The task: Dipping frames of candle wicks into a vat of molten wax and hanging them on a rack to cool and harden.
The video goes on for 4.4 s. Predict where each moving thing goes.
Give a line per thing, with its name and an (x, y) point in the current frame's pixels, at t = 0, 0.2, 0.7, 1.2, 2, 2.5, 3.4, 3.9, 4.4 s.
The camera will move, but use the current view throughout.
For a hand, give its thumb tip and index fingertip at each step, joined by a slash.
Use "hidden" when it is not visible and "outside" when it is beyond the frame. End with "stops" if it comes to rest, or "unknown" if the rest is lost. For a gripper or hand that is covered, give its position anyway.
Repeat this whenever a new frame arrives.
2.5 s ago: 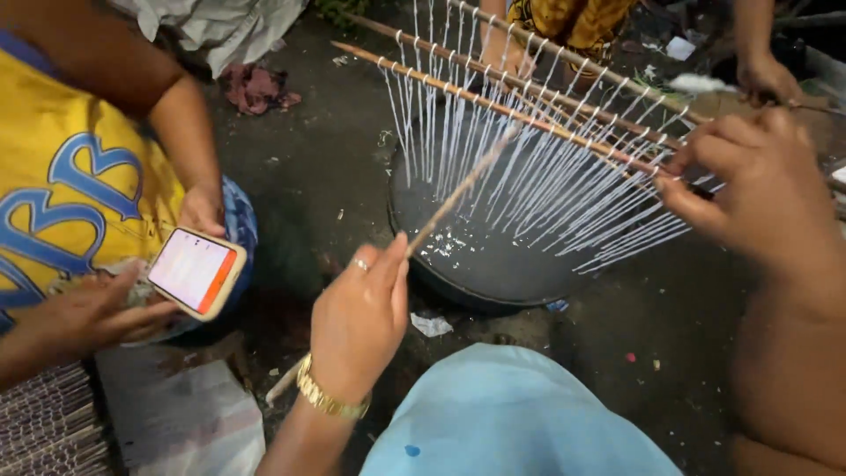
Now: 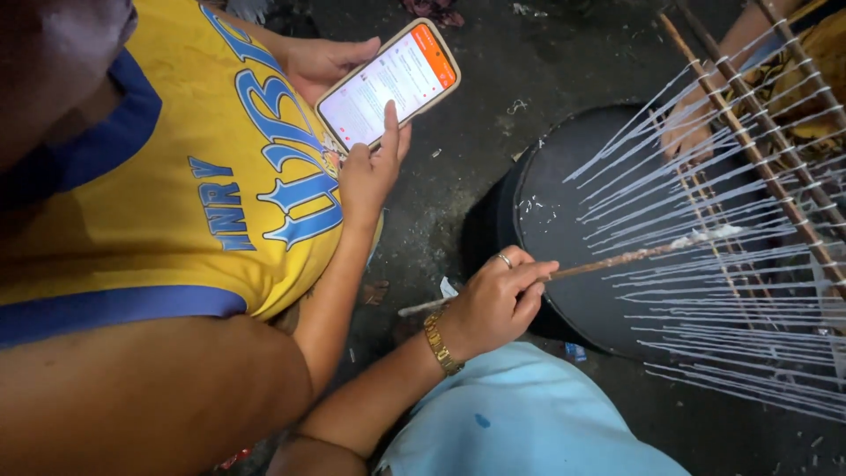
wax-tipped wooden stick: (582, 270) (585, 274) (593, 281) (583, 267) (636, 286) (567, 291) (581, 272) (530, 287) (558, 306)
bunch of three wooden rods with white wicks: hidden hidden hidden (774, 215) (794, 225) (823, 241) (829, 234) (823, 237) outside
left hand: (542, 285)/(559, 268) (544, 286)/(559, 271) (553, 290)/(567, 276) (546, 288)/(559, 273) (598, 300)/(612, 278) (542, 298)/(543, 299) (557, 280)/(562, 267) (518, 290)/(509, 296) (537, 312)/(546, 298)

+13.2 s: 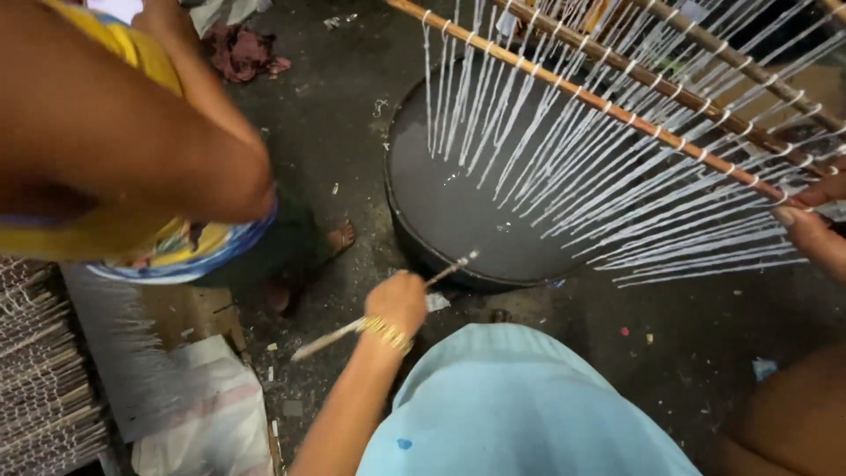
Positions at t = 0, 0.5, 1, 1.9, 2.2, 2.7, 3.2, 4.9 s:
wax-tipped wooden stick: (420, 287) (482, 205) (424, 284) (530, 150) (471, 135) (486, 217) (420, 301) outside
bunch of three wooden rods with white wicks: hidden (607, 110) (613, 101) (567, 157) (552, 150) (532, 150) (459, 128) (234, 138)
left hand: (411, 288)/(417, 295) (463, 233)/(466, 208) (415, 293)/(418, 292) (458, 209)/(484, 157) (431, 192)/(445, 139) (441, 250)/(458, 214) (392, 327)/(404, 296) outside

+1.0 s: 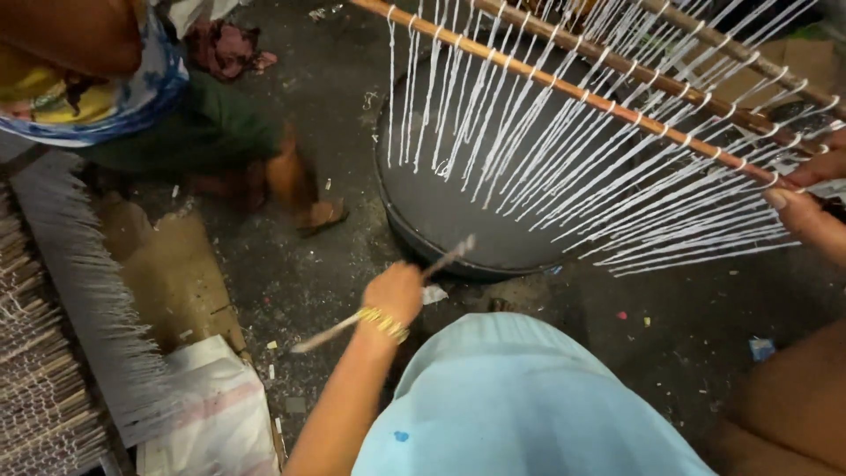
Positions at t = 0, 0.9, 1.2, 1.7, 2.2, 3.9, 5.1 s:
wax-tipped wooden stick: (418, 276) (515, 136) (454, 123) (472, 206) (410, 294) outside outside
bunch of three wooden rods with white wicks: (601, 82) (556, 143) (540, 136) (521, 136) (440, 118) (209, 150) hidden
left hand: (409, 285)/(413, 284) (445, 199)/(469, 144) (417, 182)/(428, 128) (427, 241)/(443, 204) (383, 321)/(394, 289) outside outside
right hand: (784, 201)/(790, 174) (717, 233)/(729, 214) (714, 234)/(727, 211) (692, 228)/(711, 219) (627, 216)/(643, 207) (413, 116)/(388, 104) unknown

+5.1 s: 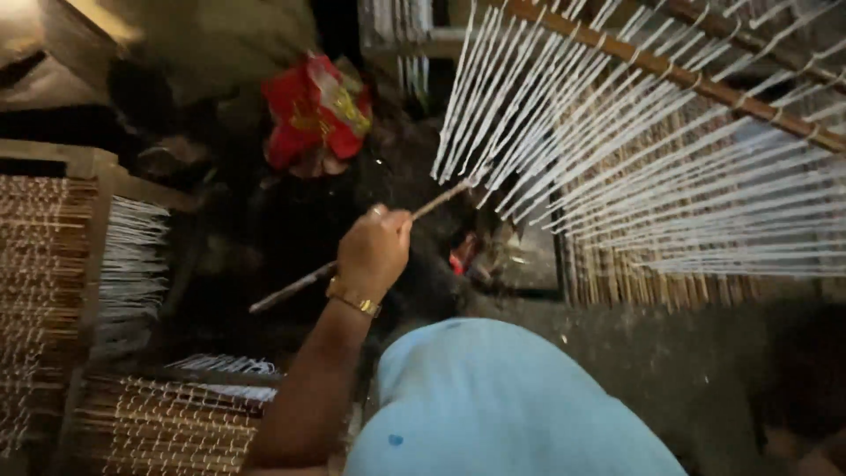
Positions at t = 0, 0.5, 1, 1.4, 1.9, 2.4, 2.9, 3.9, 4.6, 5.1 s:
wax-tipped wooden stick: (383, 234) (337, 176) (270, 104) (282, 107) (258, 115) (256, 116) (254, 114) (264, 117) (294, 59) (420, 24)
left hand: (409, 225)/(406, 220) (341, 173)/(345, 173) (255, 112)/(266, 109) (269, 112)/(280, 112) (244, 120)/(254, 122) (238, 120)/(249, 123) (238, 115)/(247, 122) (246, 122)/(257, 124) (277, 63)/(287, 63) (401, 22)/(412, 23)

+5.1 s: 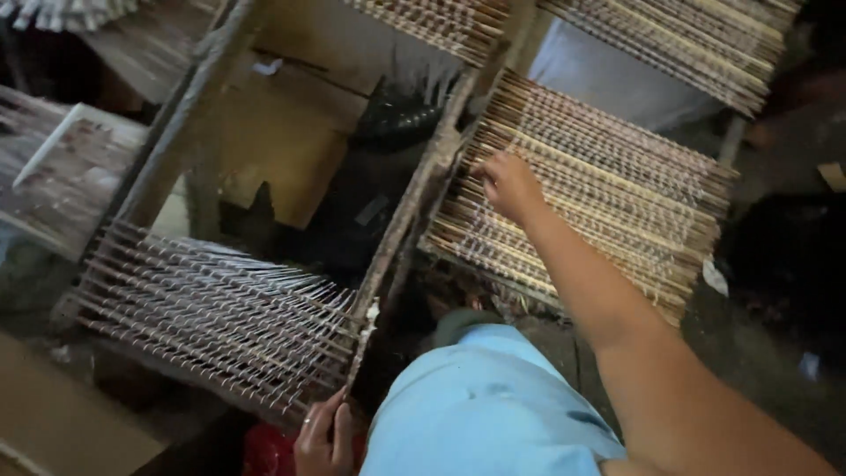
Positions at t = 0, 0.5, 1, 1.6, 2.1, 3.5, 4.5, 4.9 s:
wax-tipped wooden stick: (350, 381) (459, 375) (504, 359) (616, 380) (641, 389) (667, 436) (750, 289) outside
bunch of three wooden rods with white wicks: (619, 130) (619, 130) (619, 130) (619, 130) (628, 108) (631, 105) outside outside
left hand: (344, 410)/(345, 388) (443, 391)/(456, 375) (524, 365)/(528, 358) (636, 383)/(628, 371) (661, 389)/(645, 376) (683, 428)/(660, 413) (774, 300)/(766, 291) outside
right hand: (487, 175)/(472, 173) (620, 328)/(617, 311) (754, 310)/(747, 299) (715, 160)/(694, 131) (729, 131)/(705, 125) (672, 139)/(666, 131) outside outside

